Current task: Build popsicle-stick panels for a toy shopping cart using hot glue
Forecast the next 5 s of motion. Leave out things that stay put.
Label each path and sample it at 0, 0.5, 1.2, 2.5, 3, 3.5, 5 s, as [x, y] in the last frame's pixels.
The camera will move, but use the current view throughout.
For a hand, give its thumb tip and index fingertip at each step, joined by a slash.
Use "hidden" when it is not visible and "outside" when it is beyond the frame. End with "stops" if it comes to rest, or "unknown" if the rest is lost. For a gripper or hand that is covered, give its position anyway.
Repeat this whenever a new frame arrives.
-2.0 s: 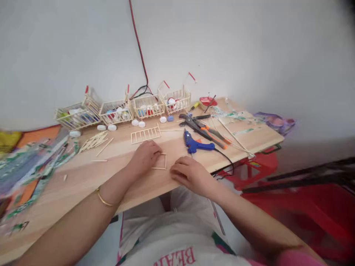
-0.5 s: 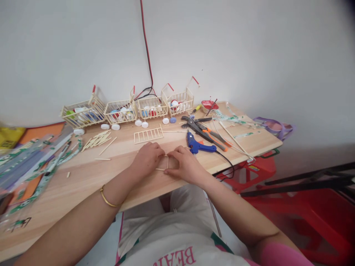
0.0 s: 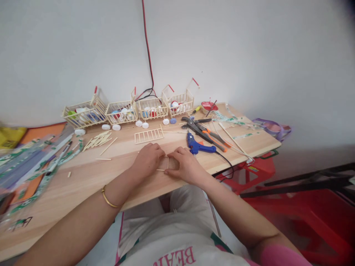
U-shaped wooden stick frame: [161, 166] [162, 166] [160, 167] [152, 163] stops
left hand: [162, 156]/[164, 158] [163, 156]/[165, 158] [160, 157]/[165, 159] [133, 157]/[139, 157] [134, 158]/[138, 158] [136, 156]/[138, 159] [138, 156]/[139, 158]
right hand: [166, 173]/[167, 157] [166, 174]/[167, 157] [167, 173]/[168, 157] [167, 173]/[168, 158] [167, 173]/[167, 157] [173, 158]/[170, 159] [166, 174]/[166, 159]

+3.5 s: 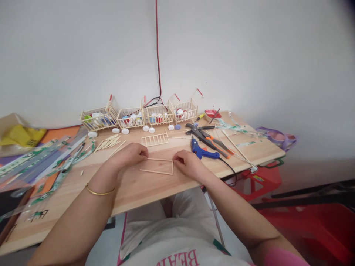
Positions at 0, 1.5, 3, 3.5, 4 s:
U-shaped wooden stick frame: [159, 166] [159, 167] [159, 166] [167, 170] [170, 168]
left hand: [143, 158]/[145, 161] [144, 158]/[146, 161] [146, 157]/[145, 158] [168, 170]/[168, 172] [169, 174]/[170, 165]
right hand: [178, 161]/[174, 163] [171, 177]/[171, 162] [174, 171]/[174, 157] unknown

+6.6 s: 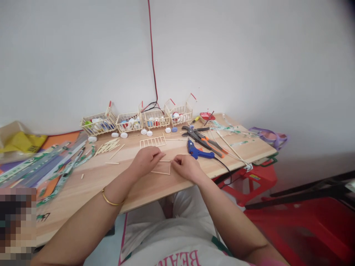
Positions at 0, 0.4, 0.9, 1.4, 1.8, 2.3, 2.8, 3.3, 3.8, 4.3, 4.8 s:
left hand: [165, 155]/[159, 161] [167, 161]/[164, 158] [171, 180]/[174, 163] [170, 178]/[173, 159] [169, 178]/[173, 159] [167, 178]/[172, 159] [168, 178]/[173, 161] [155, 144]/[153, 149] [155, 152]/[157, 152] [145, 161]/[148, 161] [145, 160]/[147, 163]

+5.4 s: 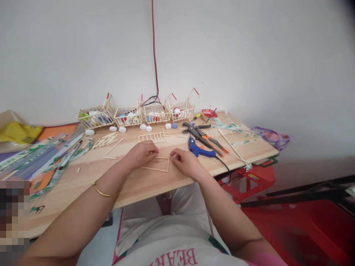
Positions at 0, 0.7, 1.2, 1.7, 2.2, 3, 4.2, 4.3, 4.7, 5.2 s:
short wooden stick: [110, 157] [110, 157] [110, 157] [110, 157] [110, 157] [110, 157] [168, 155] [168, 157] [162, 150] [161, 149]
left hand: [156, 154]/[157, 155] [158, 158]/[159, 161] [159, 158]/[158, 163] [158, 158]/[158, 163] [167, 160]/[157, 164] [111, 152]/[111, 153] [170, 157]/[169, 155] [170, 156]/[168, 155] [164, 149]/[162, 151] [164, 149]/[161, 148]
right hand: [173, 159]/[171, 158] [173, 160]/[170, 159] [173, 160]/[170, 159] [173, 160]/[170, 159] [173, 158]/[173, 159] [173, 158]/[174, 160] [164, 165]/[164, 149] [171, 166]/[169, 149] [202, 154]/[197, 143] [187, 161]/[188, 151]

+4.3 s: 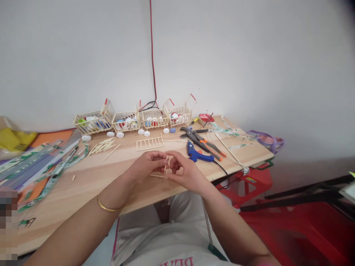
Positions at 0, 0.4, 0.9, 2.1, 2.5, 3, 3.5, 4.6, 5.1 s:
short wooden stick: [167, 163] [161, 155] [160, 154] [157, 151] [156, 151] [155, 151] [158, 150] [159, 147] [154, 147]
blue hot glue gun: [195, 154] [194, 154] [191, 159] [182, 165] [182, 164] [181, 163] [184, 162] [182, 163] [180, 168]
left hand: [169, 162]/[167, 161] [163, 155]/[161, 156] [163, 154]/[160, 154] [161, 152]/[162, 153] [160, 152]/[161, 152] [159, 151]/[161, 151] [161, 151]/[159, 150] [157, 149]/[161, 149] [155, 145]/[153, 148]
right hand: [170, 171]/[168, 154] [201, 158]/[195, 148] [186, 166]/[187, 156] [175, 170]/[182, 170] [175, 170]/[183, 171] [174, 169]/[182, 170] [176, 168]/[183, 170] [175, 169]/[183, 170] [173, 174]/[180, 174]

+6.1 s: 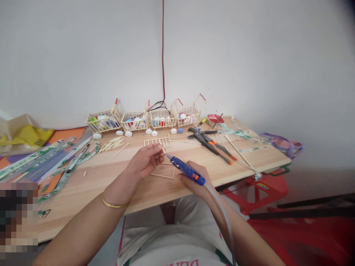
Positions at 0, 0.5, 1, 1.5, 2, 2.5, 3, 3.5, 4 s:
short wooden stick: [163, 149] [163, 148] [165, 150] [166, 152] [168, 154] [169, 156] [177, 153] [171, 170] [168, 171]
blue hot glue gun: [186, 170] [186, 167] [203, 157] [206, 159] stops
left hand: [163, 147]/[162, 149] [163, 147]/[161, 150] [166, 150]/[166, 150] [167, 152]/[164, 151] [169, 155]/[166, 152] [170, 156]/[166, 154] [168, 154]/[163, 152] [159, 170]/[163, 173] [157, 173]/[161, 176]
right hand: [179, 175]/[186, 177] [178, 172]/[186, 172] [204, 162]/[200, 155] [189, 156]/[186, 157] [172, 153]/[172, 154] [173, 158]/[170, 158] [180, 156]/[175, 155] [174, 171]/[171, 172] [172, 172]/[169, 173]

